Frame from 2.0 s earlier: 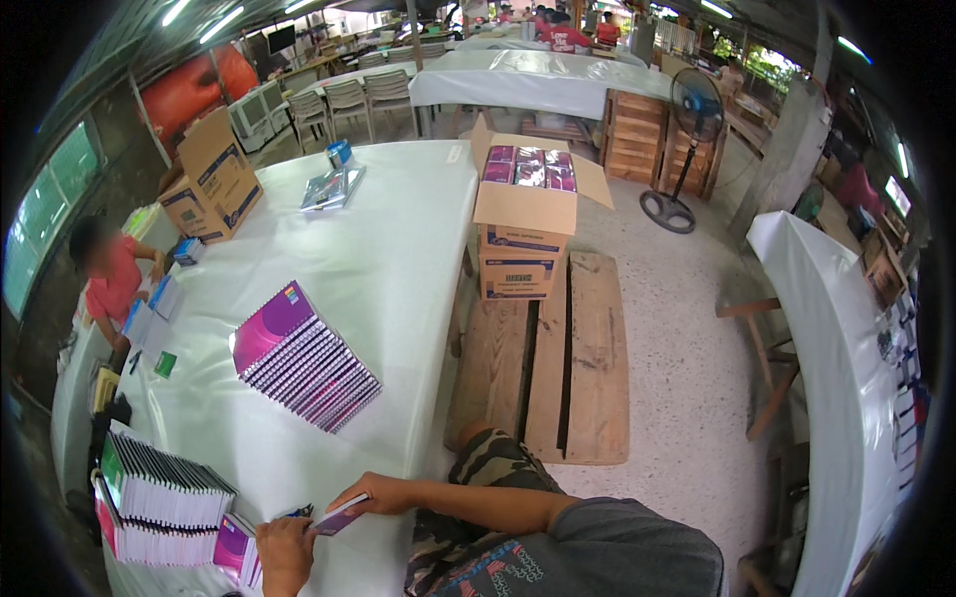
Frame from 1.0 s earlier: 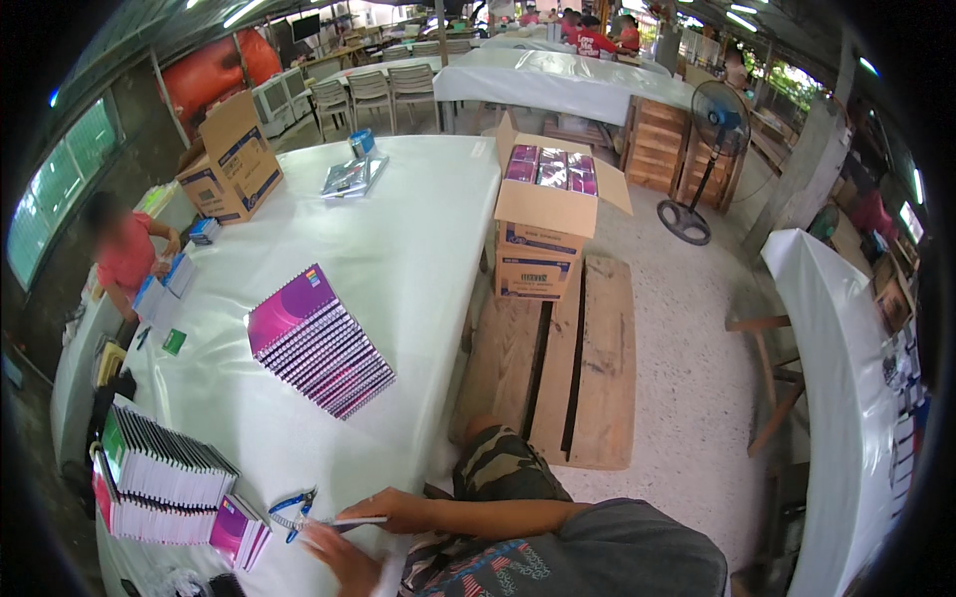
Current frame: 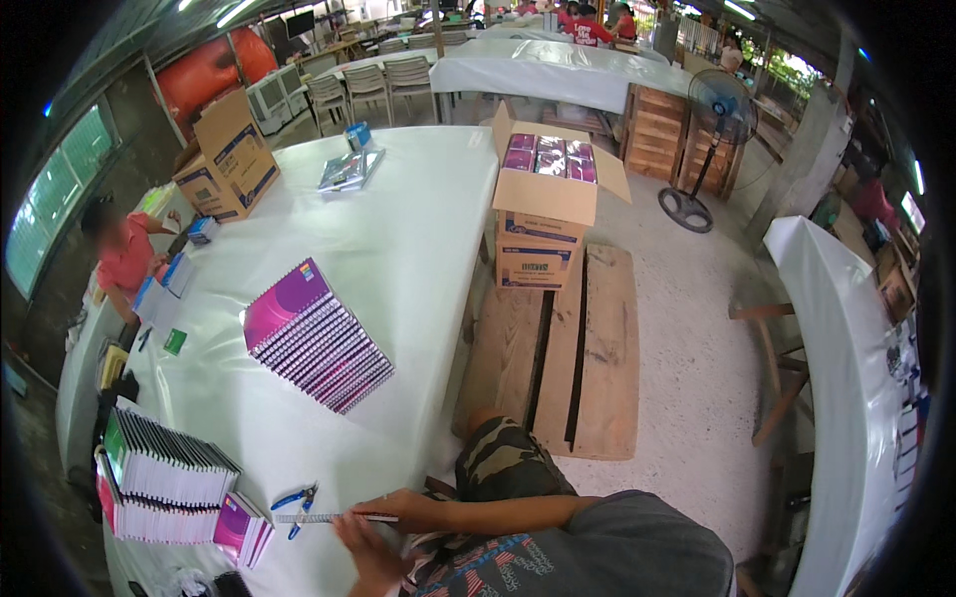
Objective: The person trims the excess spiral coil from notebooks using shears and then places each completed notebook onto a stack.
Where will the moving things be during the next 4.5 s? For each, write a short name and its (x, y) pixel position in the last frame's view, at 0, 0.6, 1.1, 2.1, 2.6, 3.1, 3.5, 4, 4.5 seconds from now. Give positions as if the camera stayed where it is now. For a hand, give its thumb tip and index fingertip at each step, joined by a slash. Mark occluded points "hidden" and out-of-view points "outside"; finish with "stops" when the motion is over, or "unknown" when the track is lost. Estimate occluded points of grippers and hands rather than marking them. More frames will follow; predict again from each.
purple spiral notebook: (358, 519) (380, 530) (360, 497) (376, 485) (364, 479) (360, 481) (368, 488) stops
black spiral coil: (332, 518) (370, 529) (357, 493) (367, 463) (363, 452) (362, 454) stops
left hand: (373, 529)/(347, 515) (414, 533)/(356, 508) (429, 535)/(372, 506) (338, 470)/(346, 470) (327, 469)/(333, 454) (327, 470)/(330, 455) (328, 476)/(331, 463) (331, 476)/(333, 463) (337, 475)/(339, 463)
right hand: (379, 521)/(348, 514) (376, 532)/(353, 524) (380, 510)/(356, 486) (360, 465)/(364, 458) (340, 463)/(338, 450) (339, 465)/(338, 455) (343, 474)/(343, 465) stops

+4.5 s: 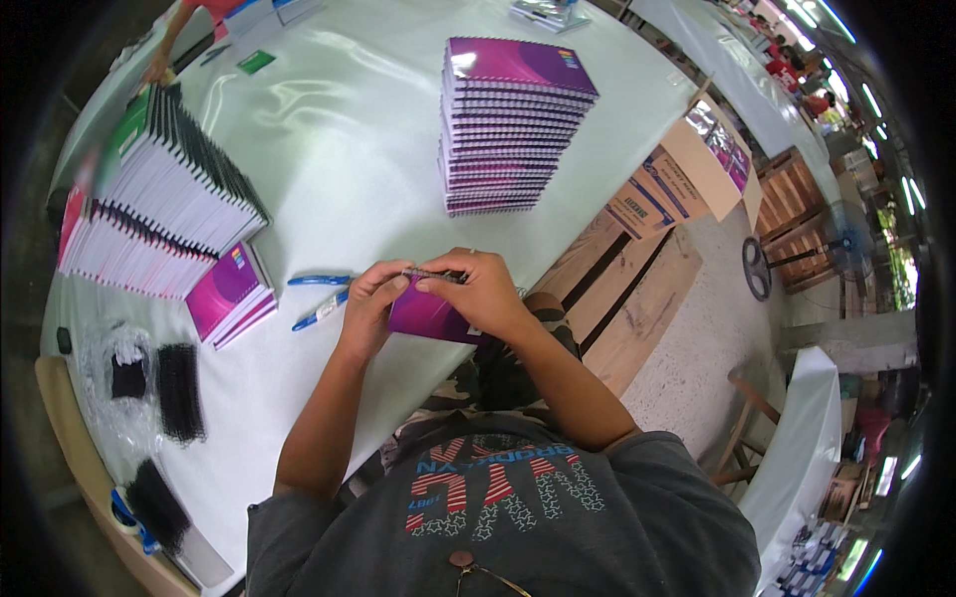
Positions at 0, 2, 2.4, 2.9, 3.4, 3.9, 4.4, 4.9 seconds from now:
purple spiral notebook: (433, 310) (522, 371) (531, 354) (532, 369) (529, 369) (534, 370) (514, 387) (476, 389)
blue-handled shears: (323, 294) (354, 294) (496, 382) (499, 380) (497, 381) (499, 390) (421, 335) (318, 282)
black spiral coil: (445, 278) (524, 369) (541, 350) (534, 365) (530, 366) (535, 367) (506, 380) (465, 384)
left hand: (400, 279)/(409, 266) (348, 321)/(330, 288) (484, 362)/(525, 384) (487, 355)/(522, 389) (485, 354)/(506, 392) (484, 353)/(513, 397) (418, 357)/(408, 324) (435, 326)/(429, 294)
right hand: (424, 284)/(425, 272) (488, 291)/(490, 329) (520, 271)/(515, 313) (496, 297)/(507, 324) (490, 306)/(509, 326) (502, 296)/(508, 325) (465, 294)/(474, 333) (435, 293)/(430, 320)

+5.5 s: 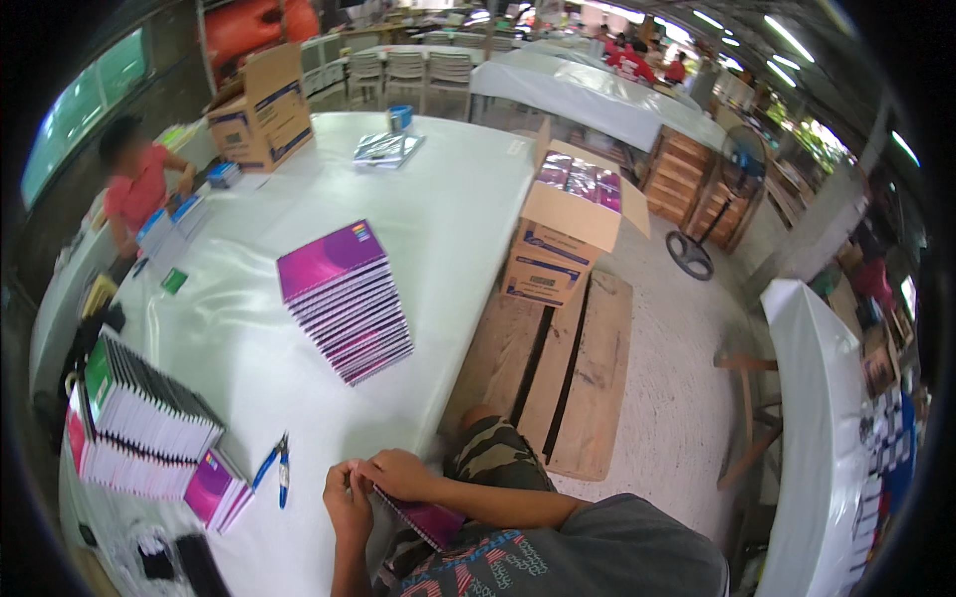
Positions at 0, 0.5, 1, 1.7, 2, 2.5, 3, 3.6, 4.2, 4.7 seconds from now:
purple spiral notebook: (423, 518) (428, 513) (423, 508) (371, 436) (304, 243) (327, 251) stops
purple spiral notebook: (209, 487) (209, 487) (209, 487) (209, 487) (209, 487) (209, 487) (209, 487) (207, 484) (232, 482) (336, 460)
black spiral coil: (403, 516) (418, 516) (410, 506) (386, 407) (324, 269) (318, 234) stops
left hand: (354, 469)/(356, 468) (242, 523)/(229, 518) (210, 521)/(185, 514) (315, 424)/(311, 417) (275, 285)/(251, 285) (302, 276)/(288, 272) (278, 308)/(261, 297) (222, 506)/(209, 493) (232, 500)/(232, 497) (317, 474)/(308, 456)
right hand: (354, 466)/(371, 487) (366, 464)/(390, 484) (367, 445)/(381, 469) (428, 356)/(392, 353) (369, 243)/(366, 213) (372, 257)/(378, 231) (375, 262)/(385, 231) (388, 411)/(375, 390) (346, 499)/(320, 474) (355, 469)/(335, 453)

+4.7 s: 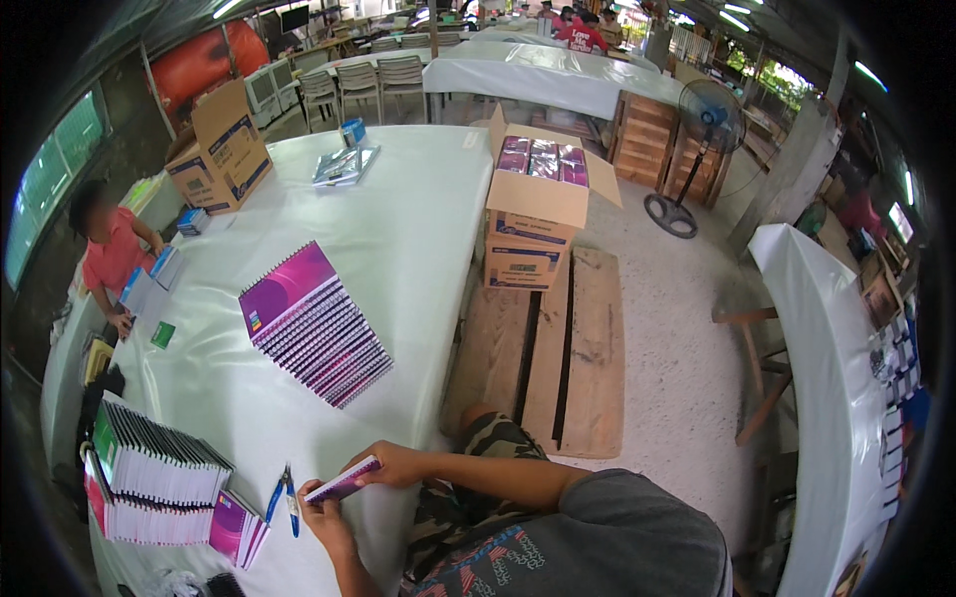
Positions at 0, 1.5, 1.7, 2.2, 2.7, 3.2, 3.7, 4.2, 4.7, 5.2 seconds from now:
black spiral coil: hidden hidden hidden hidden (306, 507) (305, 540) (293, 499) (281, 506) (289, 492) (289, 493)
left hand: (327, 497)/(315, 481) outside (223, 594)/outside (292, 497)/(303, 504) (298, 485)/(319, 505) (289, 474)/(299, 506) (306, 499)/(296, 484) (296, 483)/(301, 484) (307, 492)/(301, 482) (304, 494)/(297, 482)
right hand: (360, 486)/(339, 474) (357, 477)/(335, 470) (360, 477)/(339, 470) (361, 470)/(346, 462) (361, 465)/(344, 458) (359, 469)/(346, 461) stops

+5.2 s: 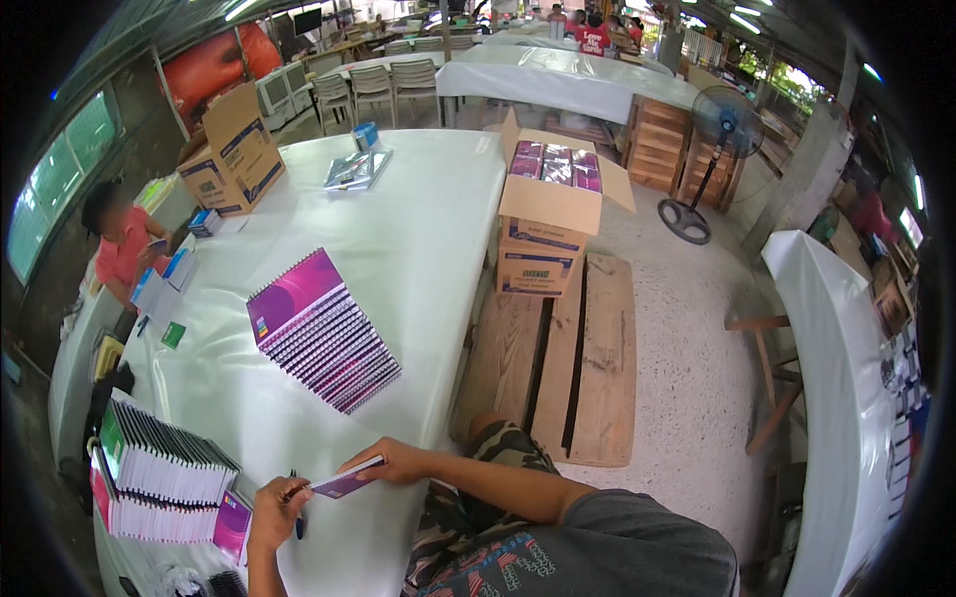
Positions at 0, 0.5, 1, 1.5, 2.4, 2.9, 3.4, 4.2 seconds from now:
black spiral coil: (293, 496) (292, 499) (297, 506) (307, 496) (310, 499) (312, 501) (310, 496) (307, 495)
left hand: (307, 497)/(300, 486) (308, 498)/(304, 489) (309, 500)/(304, 494) (308, 491)/(312, 504) (321, 500)/(314, 497) (321, 507)/(312, 503) (316, 501)/(308, 491) (315, 503)/(301, 488)

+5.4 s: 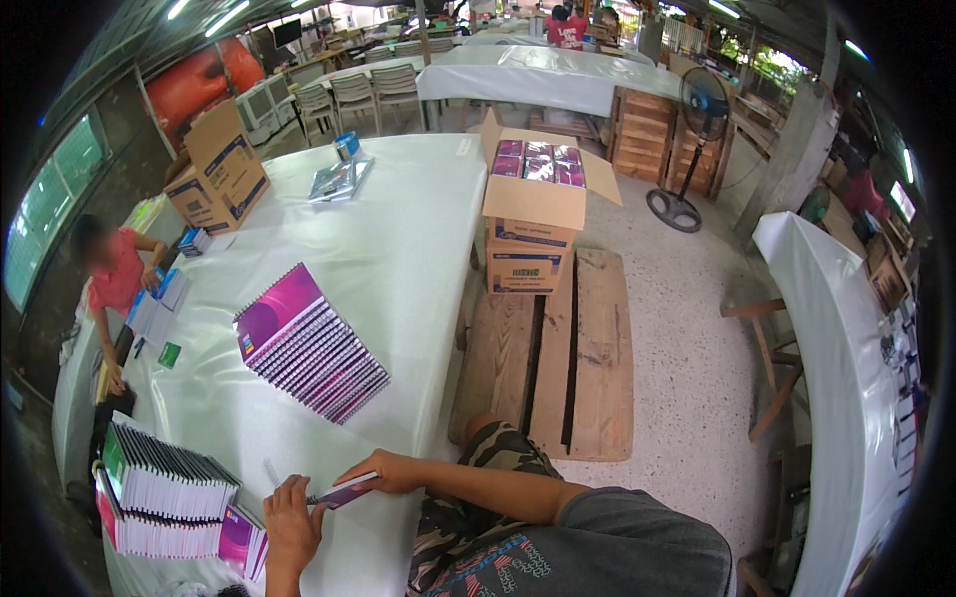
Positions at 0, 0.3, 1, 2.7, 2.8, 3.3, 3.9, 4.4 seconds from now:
purple spiral notebook: (345, 491) (347, 492) (352, 517) (337, 490) (353, 492) (390, 492) (384, 494) (382, 505)
black spiral coil: (309, 501) (317, 500) (329, 514) (326, 485) (343, 473) (376, 466) (362, 467) (371, 481)
left hand: (324, 509)/(311, 499) (326, 513)/(312, 498) (357, 519)/(286, 505) (425, 537)/(348, 513) (396, 529)/(324, 482) (350, 473)/(354, 467) (353, 475)/(355, 465) (365, 490)/(354, 488)
right hand: (357, 493)/(337, 484) (359, 493)/(337, 485) (377, 513)/(340, 511) (367, 517)/(328, 482) (358, 524)/(335, 462) (359, 467)/(363, 462) (358, 475)/(360, 469) (369, 491)/(366, 480)

